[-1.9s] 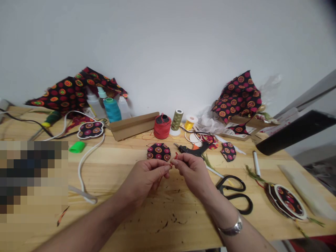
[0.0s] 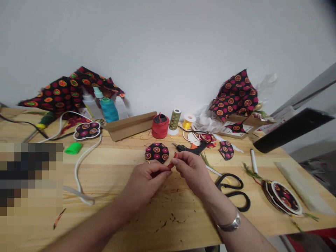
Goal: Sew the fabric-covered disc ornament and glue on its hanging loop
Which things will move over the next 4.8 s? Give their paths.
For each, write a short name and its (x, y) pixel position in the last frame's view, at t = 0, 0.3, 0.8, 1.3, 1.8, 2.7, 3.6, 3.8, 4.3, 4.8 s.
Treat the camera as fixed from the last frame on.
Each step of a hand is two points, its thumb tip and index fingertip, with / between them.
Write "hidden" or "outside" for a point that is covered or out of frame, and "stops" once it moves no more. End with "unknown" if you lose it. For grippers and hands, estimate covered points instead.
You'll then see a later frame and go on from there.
short red cord: (172, 163) (172, 162) (173, 163) (172, 161) (172, 162) (165, 161) (166, 159) (166, 158) (168, 160) (171, 162)
left hand: (171, 172)/(175, 174) (171, 173)/(176, 176) (163, 161)/(167, 158) (169, 165)/(172, 162) (168, 167)/(170, 169) (164, 162)/(166, 164) (164, 161)/(163, 163) (164, 160)/(163, 163) (169, 165)/(171, 168) (170, 165)/(168, 174)
right hand: (173, 159)/(172, 165) (170, 160)/(173, 166) (172, 159)/(174, 165) (170, 162)/(171, 167) (168, 163)/(171, 168) (172, 161)/(170, 166) (165, 183)/(162, 187) (167, 174)/(164, 176) (167, 162)/(162, 169) (170, 160)/(171, 167)

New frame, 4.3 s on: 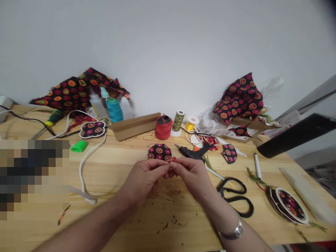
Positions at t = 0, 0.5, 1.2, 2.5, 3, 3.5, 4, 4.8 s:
left hand: (172, 166)/(174, 169) (173, 167)/(171, 175) (172, 167)/(170, 175) (170, 174)/(177, 174) (169, 173)/(176, 171) (171, 174)/(177, 175) (171, 171)/(177, 173) (172, 167)/(176, 162)
right hand: (170, 163)/(166, 170) (173, 162)/(174, 168) (172, 166)/(173, 167) (176, 160)/(176, 165) (176, 160)/(175, 165) (174, 160)/(175, 166) (177, 158)/(179, 165) (171, 164)/(174, 168)

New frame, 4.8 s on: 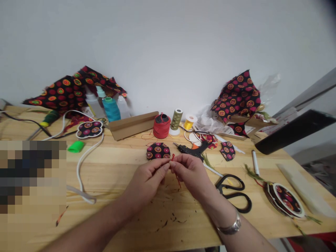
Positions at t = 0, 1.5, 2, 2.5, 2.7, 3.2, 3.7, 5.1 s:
short red cord: (173, 162) (172, 165) (168, 162) (165, 162) (165, 161) (166, 161) (169, 160) (172, 166)
left hand: (170, 165)/(174, 161) (172, 167)/(171, 171) (167, 161)/(168, 165) (165, 159)/(167, 161) (165, 159)/(166, 162) (165, 158)/(164, 162) (170, 164)/(171, 168) (171, 166)/(170, 172)
right hand: (170, 162)/(172, 166) (171, 166)/(173, 167) (172, 162)/(170, 165) (166, 170)/(162, 173) (163, 175)/(160, 182) (175, 161)/(169, 169) (167, 165)/(163, 167) (174, 158)/(173, 168)

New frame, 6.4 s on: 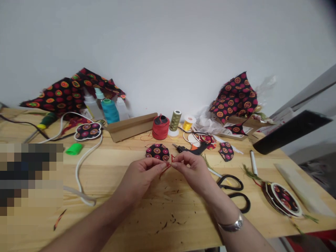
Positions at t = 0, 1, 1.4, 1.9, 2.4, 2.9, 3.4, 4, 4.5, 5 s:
left hand: (169, 163)/(169, 167) (171, 176)/(180, 178) (165, 166)/(166, 174) (169, 170)/(171, 162) (169, 168)/(172, 169) (171, 169)/(171, 171) (170, 168)/(170, 172) (167, 163)/(167, 165) (165, 161)/(165, 162) (163, 159)/(164, 163)
right hand: (172, 163)/(173, 166) (173, 159)/(174, 164) (175, 157)/(177, 161) (168, 164)/(171, 167) (169, 165)/(172, 167) (170, 165)/(173, 167) (169, 166)/(172, 169) (172, 164)/(172, 168) (165, 171)/(162, 175) (162, 176)/(159, 185)

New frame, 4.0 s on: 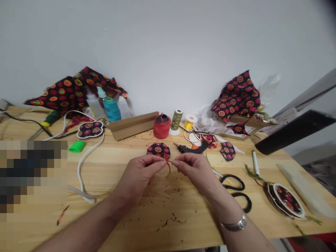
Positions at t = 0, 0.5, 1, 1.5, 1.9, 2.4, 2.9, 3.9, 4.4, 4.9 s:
short red cord: (169, 162) (166, 162) (166, 161) (168, 161) (169, 159) (172, 161) (170, 164) (175, 164) stops
left hand: (168, 161)/(168, 163) (166, 160)/(167, 161) (164, 158)/(165, 162) (166, 159)/(167, 162) (169, 164)/(171, 168) (169, 164)/(168, 171) (168, 162)/(170, 170) (171, 174)/(178, 174) (171, 178)/(176, 179) (172, 168)/(173, 158)
right hand: (173, 162)/(173, 166) (166, 169)/(163, 173) (163, 175)/(160, 183) (174, 161)/(170, 167) (168, 163)/(165, 163) (168, 164)/(171, 167) (173, 161)/(174, 168) (175, 156)/(176, 164) (174, 156)/(178, 164) (172, 160)/(176, 166)

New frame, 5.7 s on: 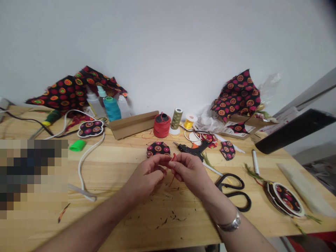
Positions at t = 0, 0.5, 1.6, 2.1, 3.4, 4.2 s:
left hand: (164, 174)/(172, 161) (170, 166)/(173, 167) (165, 162)/(170, 154) (160, 154)/(164, 149) (172, 169)/(174, 169) (170, 165)/(171, 168)

